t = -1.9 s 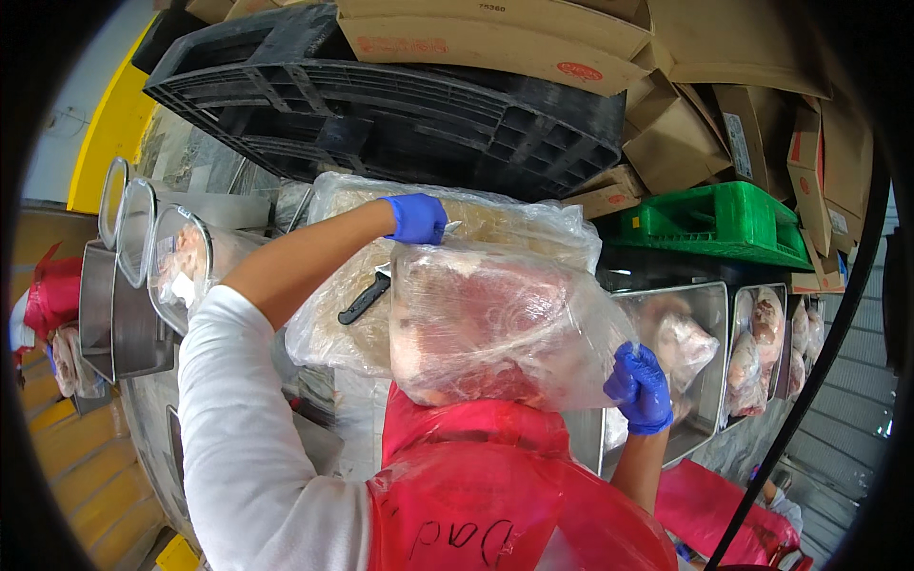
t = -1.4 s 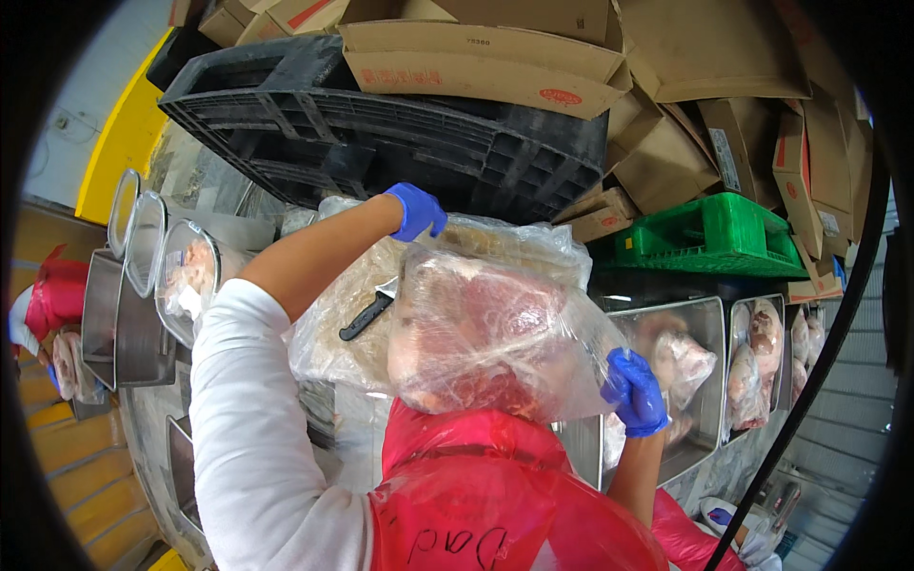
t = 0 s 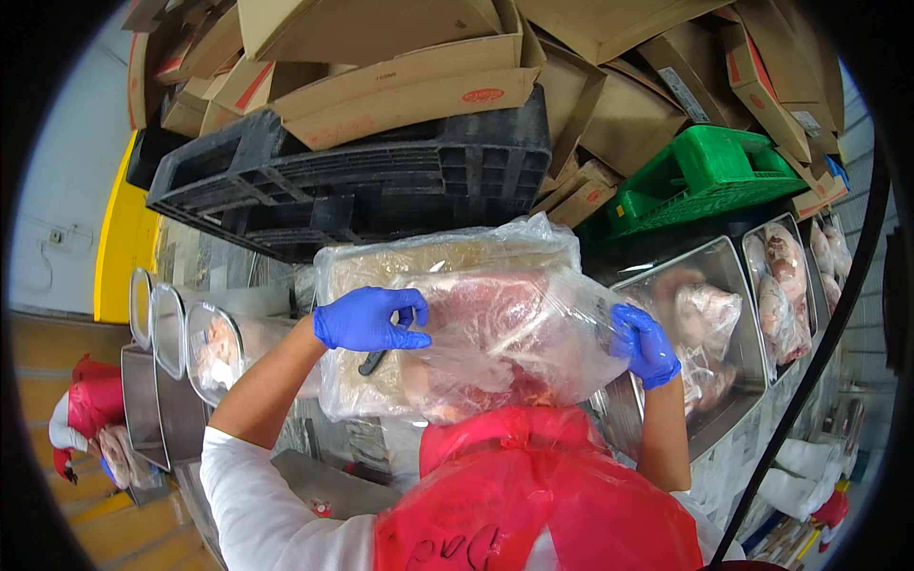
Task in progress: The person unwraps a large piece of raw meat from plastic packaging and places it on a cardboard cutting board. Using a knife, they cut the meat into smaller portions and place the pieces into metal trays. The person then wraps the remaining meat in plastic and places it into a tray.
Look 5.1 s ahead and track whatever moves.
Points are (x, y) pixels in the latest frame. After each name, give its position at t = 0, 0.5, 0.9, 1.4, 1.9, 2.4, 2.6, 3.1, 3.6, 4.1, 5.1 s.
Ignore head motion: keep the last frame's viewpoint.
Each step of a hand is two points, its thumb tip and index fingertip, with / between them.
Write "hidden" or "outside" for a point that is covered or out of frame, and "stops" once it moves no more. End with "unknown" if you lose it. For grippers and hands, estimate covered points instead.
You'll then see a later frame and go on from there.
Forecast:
large raw meat piece in clear plastic bag: (497, 343) (484, 341) (486, 340) (485, 331) (488, 328) (496, 324) (488, 335) stops
left hand: (432, 341)/(417, 332) (333, 383)/(320, 368) (355, 347)/(351, 345) (386, 322)/(390, 319) (390, 319)/(387, 317) (375, 281)/(393, 288) (395, 272)/(394, 286) (389, 273)/(385, 295) (376, 294)/(375, 298) (429, 285)/(432, 279) (435, 277)/(431, 281)
right hand: (624, 313)/(626, 320) (622, 267)/(618, 273) (596, 247)/(596, 230) (544, 239)/(533, 245) (549, 245)/(541, 241) (530, 186)/(520, 198) (522, 177)/(511, 194) (534, 187)/(543, 180) (520, 228)/(521, 203) (481, 250)/(497, 246) (481, 260)/(485, 268)

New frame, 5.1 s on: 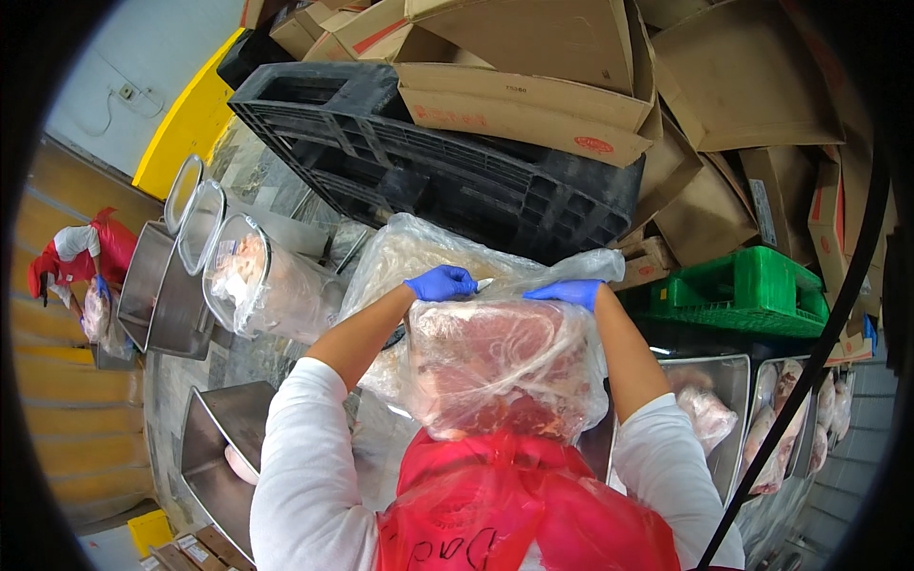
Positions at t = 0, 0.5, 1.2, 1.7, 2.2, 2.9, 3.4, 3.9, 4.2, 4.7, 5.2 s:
large raw meat piece in clear plastic bag: (501, 365) (503, 367) (528, 390) (501, 423) (522, 396) (521, 382) (511, 375) (518, 379) stops
white printed label with blue border: hidden hidden hidden hidden (509, 366) (494, 255) (500, 264) (506, 299) (509, 293) stops
left hand: (476, 289)/(471, 291) (466, 283)/(464, 289) (516, 322)/(505, 323) (446, 255)/(445, 252) (520, 352)/(527, 301) (487, 258)/(485, 250) (486, 262)/(483, 249) (516, 313)/(502, 284) (513, 300)/(511, 292) stops
right hand: (527, 293)/(526, 300) (549, 317)/(540, 302) (557, 333)/(552, 319) (564, 294)/(558, 299) (619, 234)/(605, 251) (569, 328)/(590, 277) (564, 281)/(558, 279) (565, 281)/(561, 274) (569, 272)/(567, 262) (563, 261)/(563, 260) (561, 261)/(561, 265)

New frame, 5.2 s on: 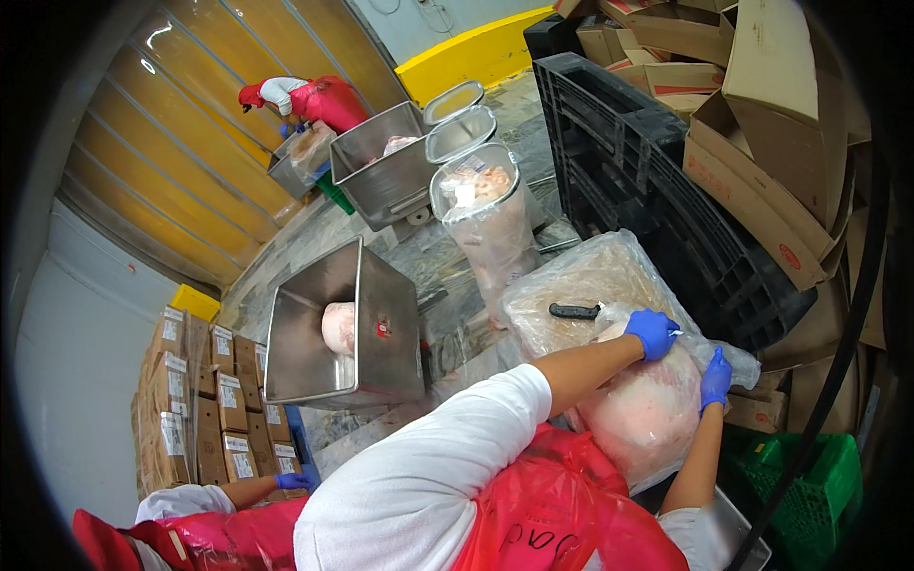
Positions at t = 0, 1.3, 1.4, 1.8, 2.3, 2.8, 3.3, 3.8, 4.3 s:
large raw meat piece in clear plastic bag: (641, 404) (655, 408) (649, 397) (645, 411) (652, 419) (651, 452) stops
white printed label with blue border: (674, 333) (691, 340) (680, 328) (663, 324) hidden hidden hidden hidden hidden
left hand: (673, 336)/(676, 333) (681, 337)/(680, 335) (688, 338)/(687, 332) (660, 331)/(671, 328) (690, 300)/(686, 296) (699, 313)/(705, 317) (701, 328)/(708, 331) (699, 325)/(707, 327) (696, 321)/(705, 323)
right hand: (717, 350)/(712, 356) (718, 357)/(715, 356) (717, 363)/(714, 361) (695, 429)/(704, 432) (658, 531)/(657, 535) outside outside (641, 570)/(639, 568) (641, 570)/(638, 568)

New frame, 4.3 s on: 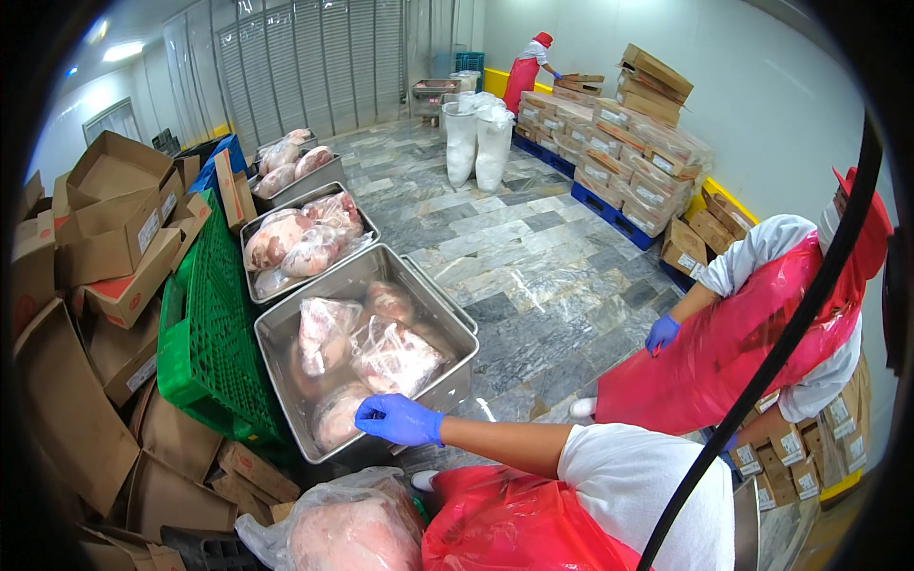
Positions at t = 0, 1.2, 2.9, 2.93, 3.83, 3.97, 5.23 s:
large raw meat piece in clear plastic bag: (351, 532) (351, 532) (351, 532) (351, 532) (351, 532) (351, 532) outside
right hand: (362, 425)/(365, 423) (370, 418)/(375, 418) (367, 460)/(368, 456) (368, 461)/(369, 456) (373, 470)/(375, 466) (373, 469)/(374, 464) (310, 509)/(302, 498)

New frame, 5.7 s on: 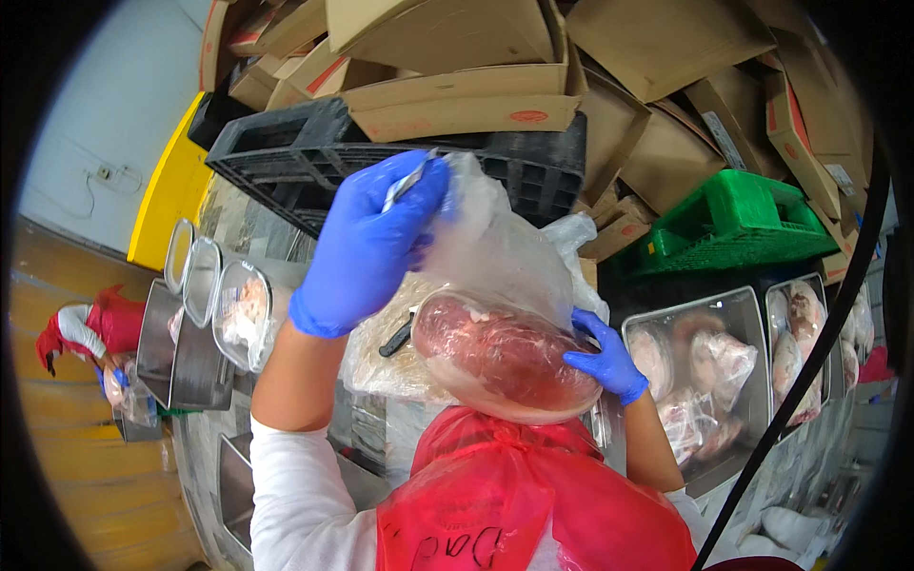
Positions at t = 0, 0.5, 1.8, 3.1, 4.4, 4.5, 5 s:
large raw meat piece in clear plastic bag: (504, 355) (493, 369) (501, 339) (338, 449) hidden hidden hidden
white printed label with blue border: (404, 186) (604, 60) hidden (254, 461) (233, 347) stops
white paper label scrap: hidden (558, 289) (592, 262) (258, 448) (236, 320) stops
left hand: (438, 171)/(441, 204) (599, 128)/(589, 115) (387, 339)/(385, 334) (257, 469)/(253, 464) (370, 527)/(377, 525) (399, 534)/(405, 532) (513, 533)/(514, 527)
right hand: (564, 360)/(571, 313) (530, 314)/(542, 287) (589, 263)/(589, 272) (256, 484)/(241, 463) (239, 375)/(220, 344) (242, 413)/(217, 384) outside

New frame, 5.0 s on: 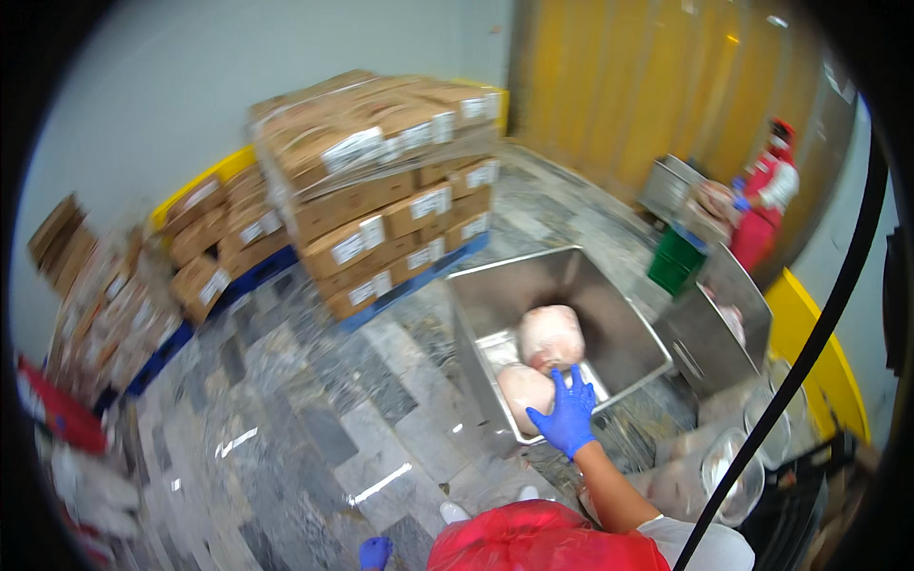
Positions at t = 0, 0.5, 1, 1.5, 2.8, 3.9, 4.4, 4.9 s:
left hand: (386, 537)/(389, 539) outside (386, 533)/(381, 531) (413, 477)/(415, 479) (406, 495)/(404, 493) (389, 499)/(391, 497) (386, 524)/(389, 522) (389, 520)/(393, 518)
right hand: (531, 412)/(561, 372) (401, 413)/(405, 361) (567, 392)/(596, 358) (618, 422)/(654, 401) (611, 420)/(643, 400) (444, 423)/(448, 387) (415, 423)/(409, 388) (424, 414)/(421, 380)

